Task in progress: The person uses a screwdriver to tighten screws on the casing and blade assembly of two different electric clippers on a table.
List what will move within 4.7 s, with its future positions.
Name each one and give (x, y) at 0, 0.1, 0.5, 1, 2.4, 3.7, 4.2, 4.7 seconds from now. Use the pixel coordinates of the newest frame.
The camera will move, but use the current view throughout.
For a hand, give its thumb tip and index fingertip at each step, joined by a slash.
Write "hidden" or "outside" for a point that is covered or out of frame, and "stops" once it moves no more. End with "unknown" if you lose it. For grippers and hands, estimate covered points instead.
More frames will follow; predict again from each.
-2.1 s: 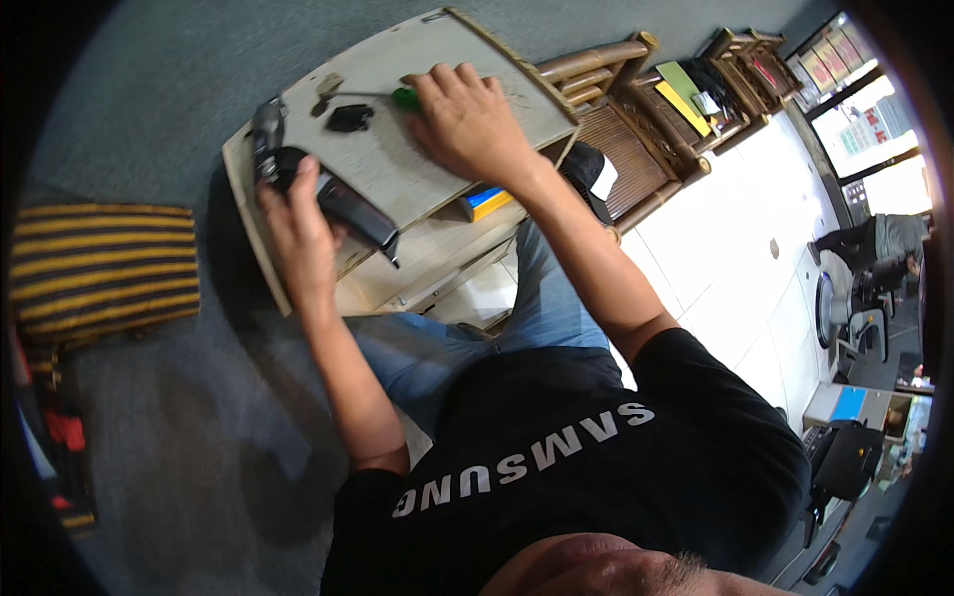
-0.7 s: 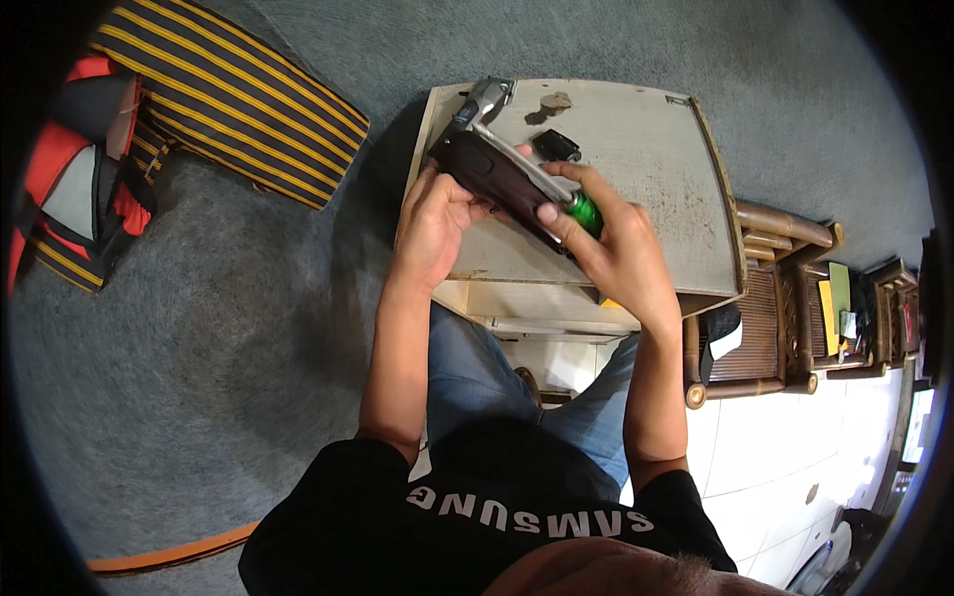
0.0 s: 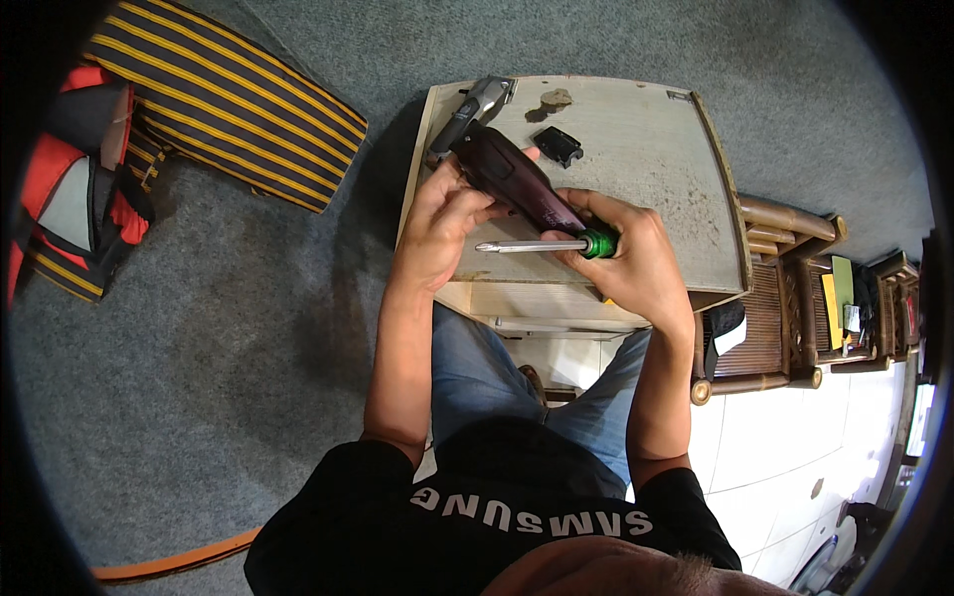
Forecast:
dark maroon hair clipper: (516, 182) (516, 183) (512, 183) (514, 182) (518, 181) (553, 162) (550, 165) (557, 159)
green-handled screwdriver: (578, 244) (577, 244) (574, 246) (575, 247) (574, 247) (575, 201) (573, 200) (568, 208)
left hand: (485, 190)/(509, 148) (479, 190)/(503, 148) (462, 167)/(483, 133) (465, 155)/(493, 141) (468, 152)/(478, 132) (482, 164)/(493, 152) (485, 170)/(492, 190) (490, 163)/(493, 184)
right hand: (554, 251)/(561, 197) (552, 251)/(561, 198) (551, 251)/(565, 196) (550, 248)/(564, 198) (546, 249)/(566, 198) (571, 213)/(591, 178) (559, 209)/(588, 176) (573, 220)/(592, 167)

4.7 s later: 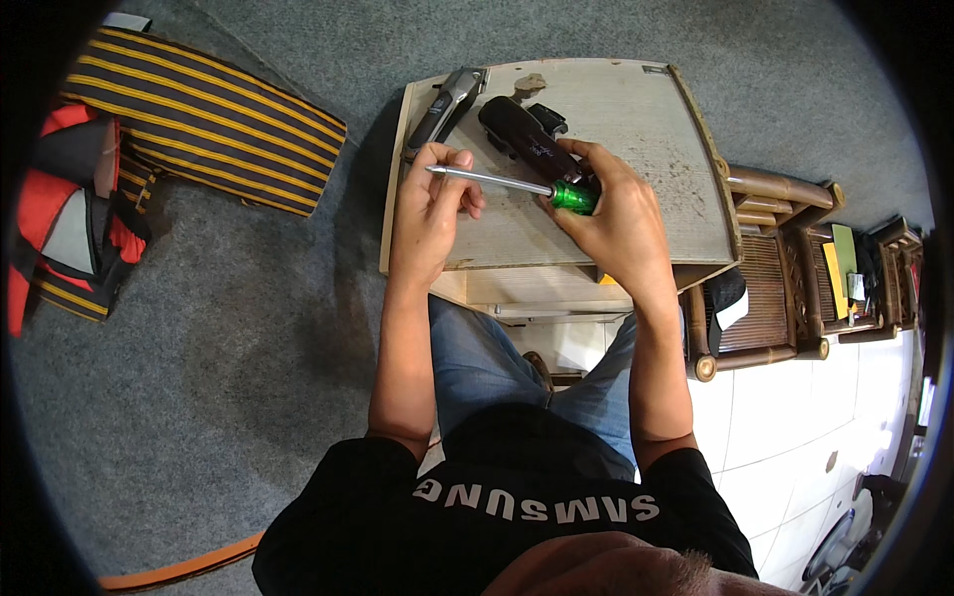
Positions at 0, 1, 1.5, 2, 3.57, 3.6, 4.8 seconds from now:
silver and black hair clipper: (444, 110) (416, 129) (426, 161) (426, 168) (440, 205) (441, 206) (449, 207)
green-handled screwdriver: (547, 191) (530, 180) (566, 139) (589, 131) (598, 171) (603, 173) (581, 190)
left hand: (465, 153)/(471, 173) (412, 99)/(432, 111) (430, 134)/(435, 141) (408, 129)/(444, 134) (445, 166)/(441, 136) stops
right hand: (553, 202)/(568, 148) (532, 190)/(560, 152) (539, 160)/(578, 139) (557, 152)/(578, 150) (626, 196)/(622, 174) (631, 197)/(626, 177) (612, 209)/(604, 188)

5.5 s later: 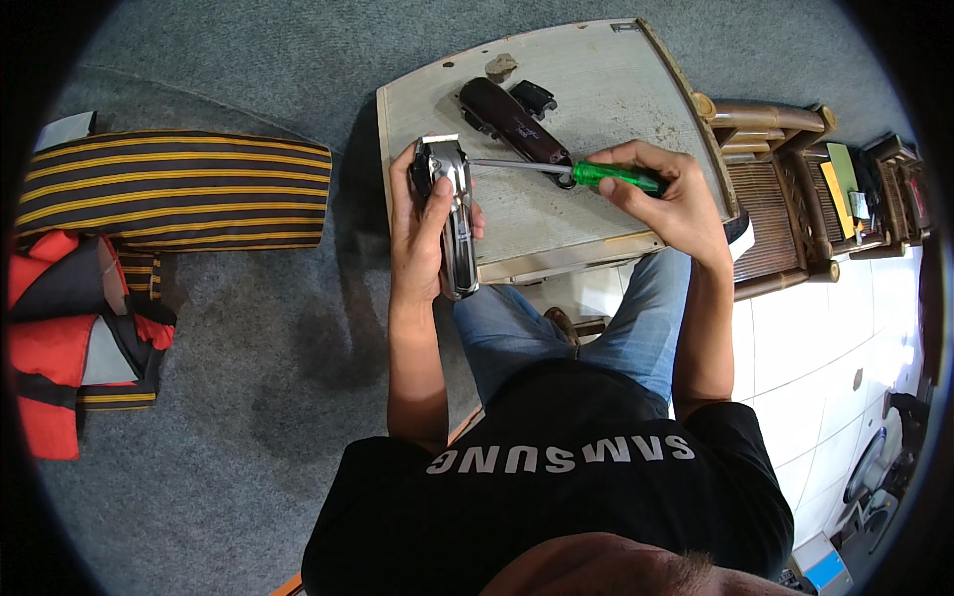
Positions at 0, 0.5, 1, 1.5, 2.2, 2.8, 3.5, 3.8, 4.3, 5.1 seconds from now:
green-handled screwdriver: (572, 171) (582, 159) (573, 153) (573, 153) (574, 152) (572, 160) (569, 163) (568, 162) (574, 161) (575, 157)
left hand: (445, 177)/(429, 143) (467, 181)/(444, 140) (460, 178)/(443, 140) (461, 179)/(443, 141) (444, 171)/(443, 140) (467, 179)/(445, 139) (467, 177)/(445, 138) (465, 177)/(444, 139) (467, 176)/(447, 138) (452, 172)/(448, 138)
right hand: (604, 188)/(594, 163) (648, 158)/(637, 132) (637, 134)/(626, 137) (631, 143)/(628, 130) (620, 159)/(633, 116) (611, 157)/(616, 143) (610, 164)/(613, 141) (611, 173)/(610, 130) (615, 159)/(625, 115) (622, 170)/(629, 117)

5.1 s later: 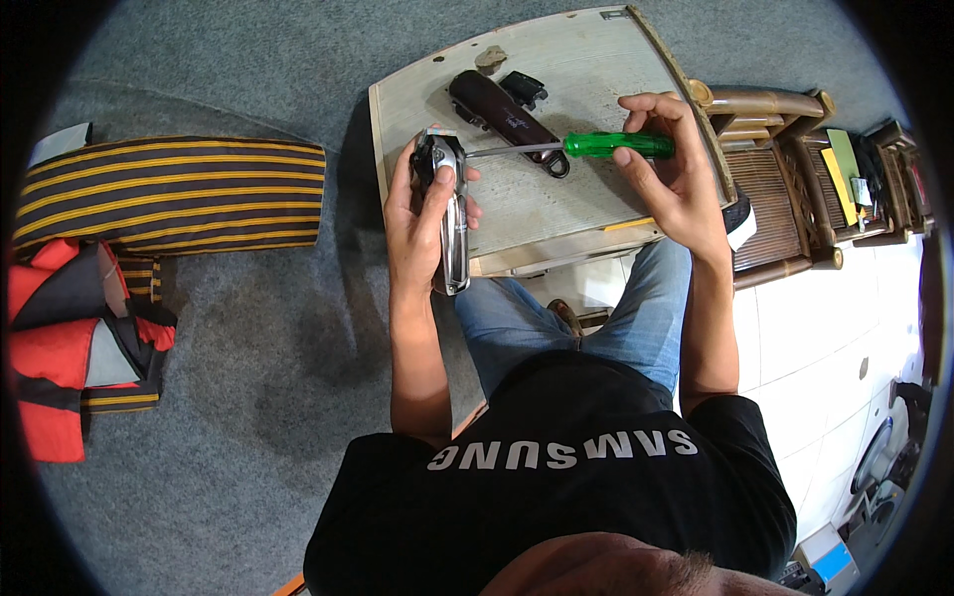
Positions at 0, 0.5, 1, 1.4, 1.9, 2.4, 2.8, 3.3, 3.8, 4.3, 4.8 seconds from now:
right hand: (615, 156)/(620, 102) (616, 144)/(626, 91) (618, 130)/(618, 111) (622, 151)/(633, 94) (641, 135)/(624, 124) (641, 136)/(627, 113) (639, 143)/(628, 124) (629, 137)/(638, 116) (632, 135)/(630, 128) (625, 135)/(629, 119) (616, 140)/(631, 103)

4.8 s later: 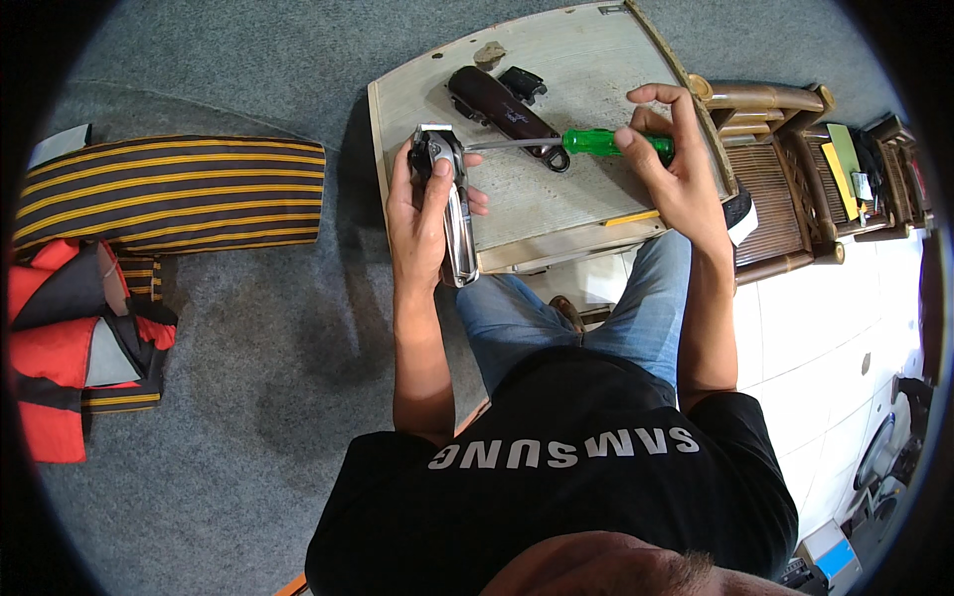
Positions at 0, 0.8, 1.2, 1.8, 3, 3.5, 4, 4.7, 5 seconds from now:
green-handled screwdriver: (565, 142) (556, 149) (561, 147) (563, 152) (511, 153) (505, 153) stops
left hand: (444, 159)/(440, 133) (438, 157)/(432, 131) (438, 156)/(436, 134) (431, 158)/(431, 131) (447, 171)/(442, 130) (449, 176)/(439, 128) (457, 178)/(444, 128) (454, 174)/(443, 129) (442, 166)/(444, 132)
right hand: (614, 133)/(630, 97) (605, 135)/(616, 101) (602, 160)/(605, 109) (586, 172)/(582, 143) (488, 168)/(498, 155) (488, 167)/(498, 156) (496, 171)/(499, 154) (492, 171)/(496, 157) (493, 169)/(503, 149)

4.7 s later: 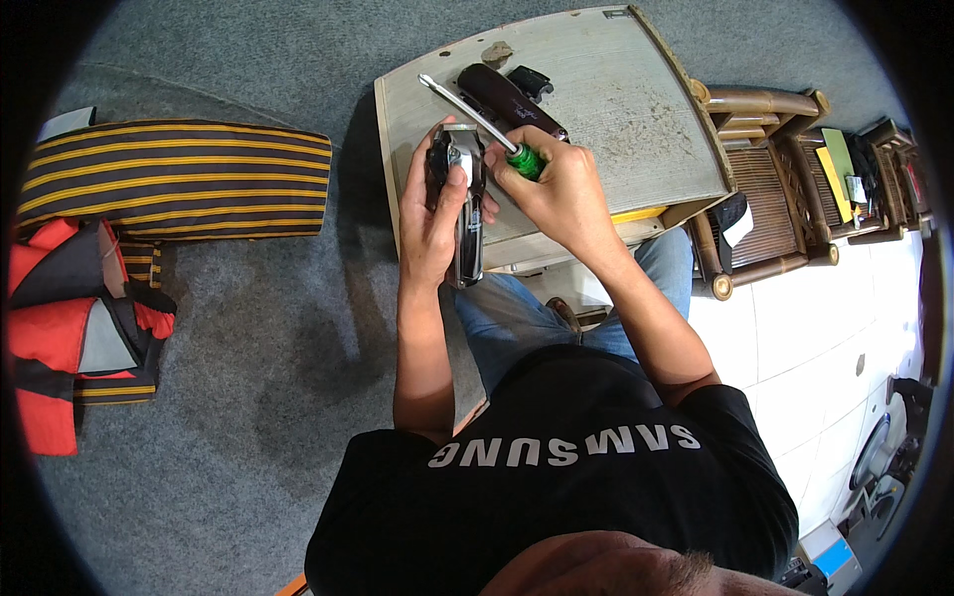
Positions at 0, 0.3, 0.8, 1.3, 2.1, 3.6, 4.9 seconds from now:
dark maroon hair clipper: (513, 106) (516, 104) (525, 87) stops
silver and black hair clipper: (465, 203) (462, 199) (461, 197) (464, 199) (446, 197) (464, 201) (468, 201)
green-handled screwdriver: (510, 148) (512, 142) (540, 114) (571, 103) (565, 140) (579, 158) (581, 159)
left hand: (464, 167)/(452, 124) (451, 159)/(452, 127) (441, 154)/(453, 126) (450, 157)/(458, 131) (411, 161)/(427, 124) (459, 162)/(451, 118) (465, 159)/(457, 116)
right hand: (499, 166)/(503, 153) (500, 164)/(510, 145) (550, 132)/(552, 109) (560, 126)/(566, 105) (592, 157)/(581, 139) (603, 159)/(590, 153) (591, 177)/(593, 129)

